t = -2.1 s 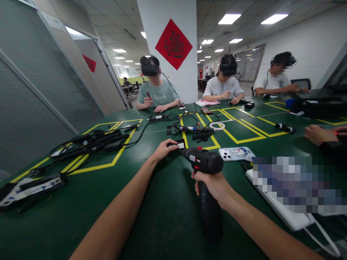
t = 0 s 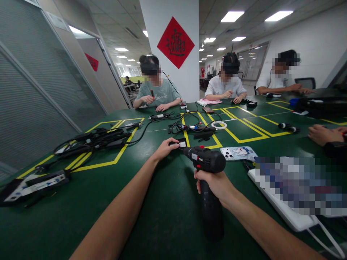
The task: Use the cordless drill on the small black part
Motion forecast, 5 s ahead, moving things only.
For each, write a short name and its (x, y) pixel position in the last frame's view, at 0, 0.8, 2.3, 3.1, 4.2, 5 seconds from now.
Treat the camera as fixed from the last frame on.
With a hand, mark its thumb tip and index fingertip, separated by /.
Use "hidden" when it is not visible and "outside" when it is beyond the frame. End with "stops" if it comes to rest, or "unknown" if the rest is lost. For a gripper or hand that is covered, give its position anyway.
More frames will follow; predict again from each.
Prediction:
right hand: (196, 176)/(194, 176) (197, 175)/(193, 174) (196, 175)/(194, 175) (195, 174)/(193, 175) (189, 176)/(188, 175) (194, 175)/(192, 175)

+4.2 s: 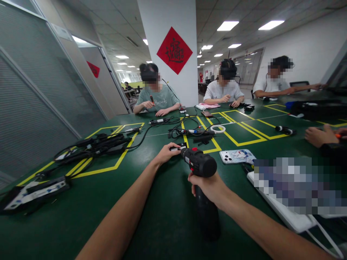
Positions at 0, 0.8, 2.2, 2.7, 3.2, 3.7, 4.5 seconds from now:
right hand: (189, 180)/(189, 178) (194, 178)/(192, 178) (195, 179)/(193, 179) (195, 177)/(194, 178) stops

